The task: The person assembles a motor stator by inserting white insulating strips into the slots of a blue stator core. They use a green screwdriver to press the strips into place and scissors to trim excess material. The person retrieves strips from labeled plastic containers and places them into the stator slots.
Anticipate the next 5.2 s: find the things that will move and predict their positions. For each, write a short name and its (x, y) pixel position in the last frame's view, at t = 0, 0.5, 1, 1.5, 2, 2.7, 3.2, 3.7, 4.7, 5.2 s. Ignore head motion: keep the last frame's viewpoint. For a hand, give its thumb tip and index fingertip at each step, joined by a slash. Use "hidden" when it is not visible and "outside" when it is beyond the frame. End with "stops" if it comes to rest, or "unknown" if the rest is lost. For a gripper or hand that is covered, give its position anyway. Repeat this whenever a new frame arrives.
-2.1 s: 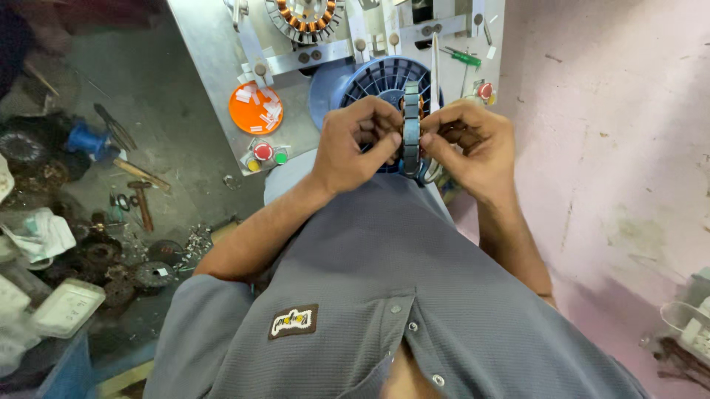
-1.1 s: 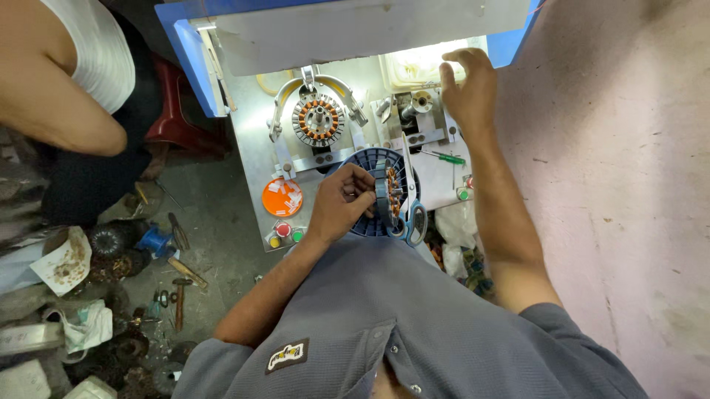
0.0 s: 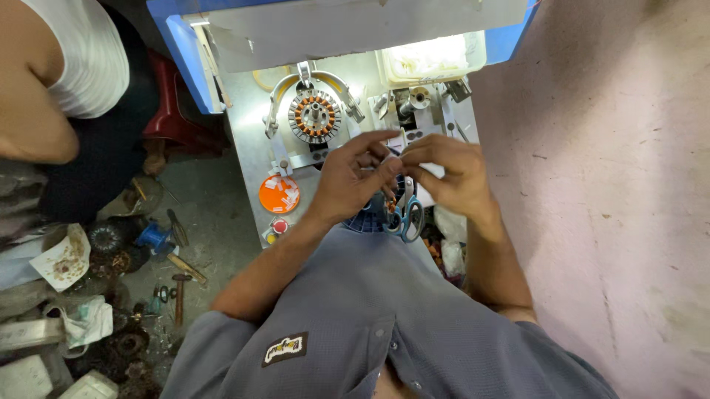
blue-handled scissors: (408, 191) (406, 186) (415, 211) (397, 207) (390, 207) (394, 208) (410, 191) (384, 172) stops
white insulating strip: (397, 158) (385, 159) (366, 144) (355, 135) (351, 136) (356, 140) (361, 144) (386, 173) (380, 195) (382, 182)
left hand: (393, 165)/(394, 141) (383, 167)/(377, 151) (370, 151)/(367, 137) (364, 139)/(360, 122) (358, 139)/(355, 125) (361, 144)/(360, 131) (370, 151)/(364, 135) (380, 174)/(380, 170) (374, 198)/(373, 194) (388, 228)/(373, 144)
right hand: (409, 163)/(408, 156) (395, 219)/(414, 209) (411, 238)/(416, 228) (386, 249)/(389, 227) (378, 248)/(384, 228) (384, 250)/(390, 233) (406, 226)/(421, 218) (406, 196)/(407, 184) (385, 197)/(390, 187) (389, 185)/(388, 173)

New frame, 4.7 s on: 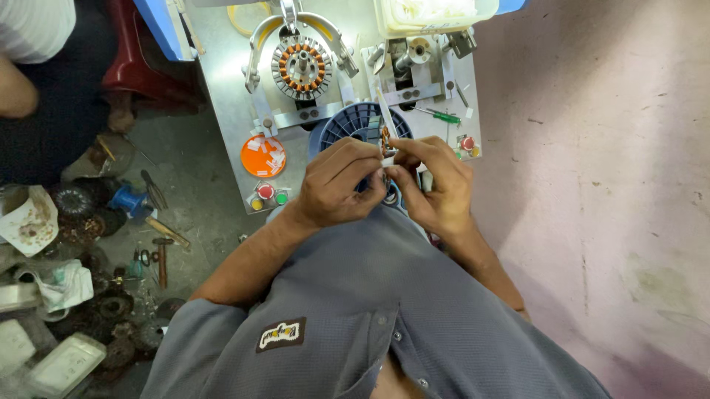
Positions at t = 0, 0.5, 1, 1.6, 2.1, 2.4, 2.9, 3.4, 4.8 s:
white insulating strip: (387, 162) (386, 147) (384, 156) (387, 151) (388, 154) hidden hidden hidden hidden
left hand: (380, 166)/(380, 161) (391, 198)/(378, 105) (390, 182)/(385, 120) (378, 172)/(368, 142) (367, 158)/(371, 148) (367, 158)/(369, 145) (364, 159)/(362, 152) (361, 160)/(360, 148) (361, 146)/(363, 138)
right hand: (392, 165)/(398, 153) (394, 151)/(394, 137) (388, 155)/(387, 147) (389, 155)/(392, 145) (396, 155)/(395, 150) (389, 155)/(388, 150) (387, 153)/(384, 148) (436, 48)/(438, 39) outside

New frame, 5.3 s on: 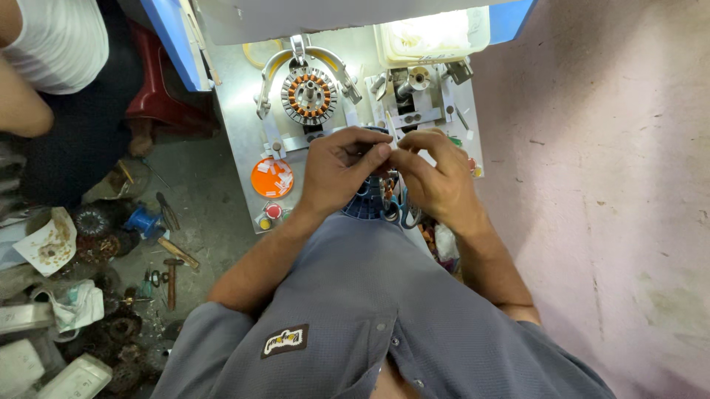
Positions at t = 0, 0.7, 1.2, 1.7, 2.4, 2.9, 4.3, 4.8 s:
blue-handled scissors: (399, 173) (411, 180) (407, 198) (400, 199) (402, 198) (403, 185) (395, 170) (395, 170)
white insulating strip: (394, 144) (378, 139) (373, 126) (370, 129) (371, 131) (389, 148) (403, 199) (397, 183)
left hand: (384, 148)/(387, 133) (379, 146)/(375, 132) (378, 133)/(373, 119) (376, 133)/(372, 120) (376, 134)/(374, 124) (393, 159)/(391, 138) (395, 205)/(395, 200) (392, 203)/(391, 178)
right hand: (402, 153)/(401, 149) (411, 216)/(420, 205) (396, 244)/(398, 219) (387, 242)/(392, 219) (391, 241)/(396, 222) (397, 216)/(414, 198) (408, 204)/(411, 200) (400, 190)/(401, 171)

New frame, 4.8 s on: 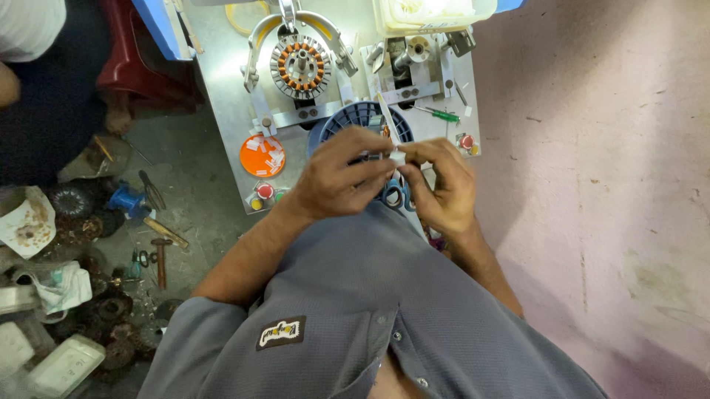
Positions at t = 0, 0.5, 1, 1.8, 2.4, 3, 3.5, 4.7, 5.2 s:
blue-handled scissors: (396, 144) (396, 144) (396, 144) (396, 144) (396, 144) (396, 144) (396, 144) (428, 168) (389, 173)
white insulating strip: (397, 157) (387, 148) (383, 156) hidden hidden hidden hidden hidden hidden
white insulating strip: hidden hidden hidden hidden hidden hidden outside (355, 102) (352, 95)
left hand: (392, 179)/(392, 152) (391, 193)/(386, 113) (388, 188)/(384, 123) (366, 162)/(367, 151) (362, 162)/(359, 156) (359, 159)/(358, 148) (359, 144)/(355, 133) (363, 108)/(357, 96) (359, 99)/(354, 87)
right hand: (400, 164)/(402, 144) (393, 152)/(392, 137) (386, 159)/(384, 149) (388, 161)/(385, 152) (382, 160)/(380, 151) outside outside (415, 215)/(416, 198) (378, 219)/(384, 200)

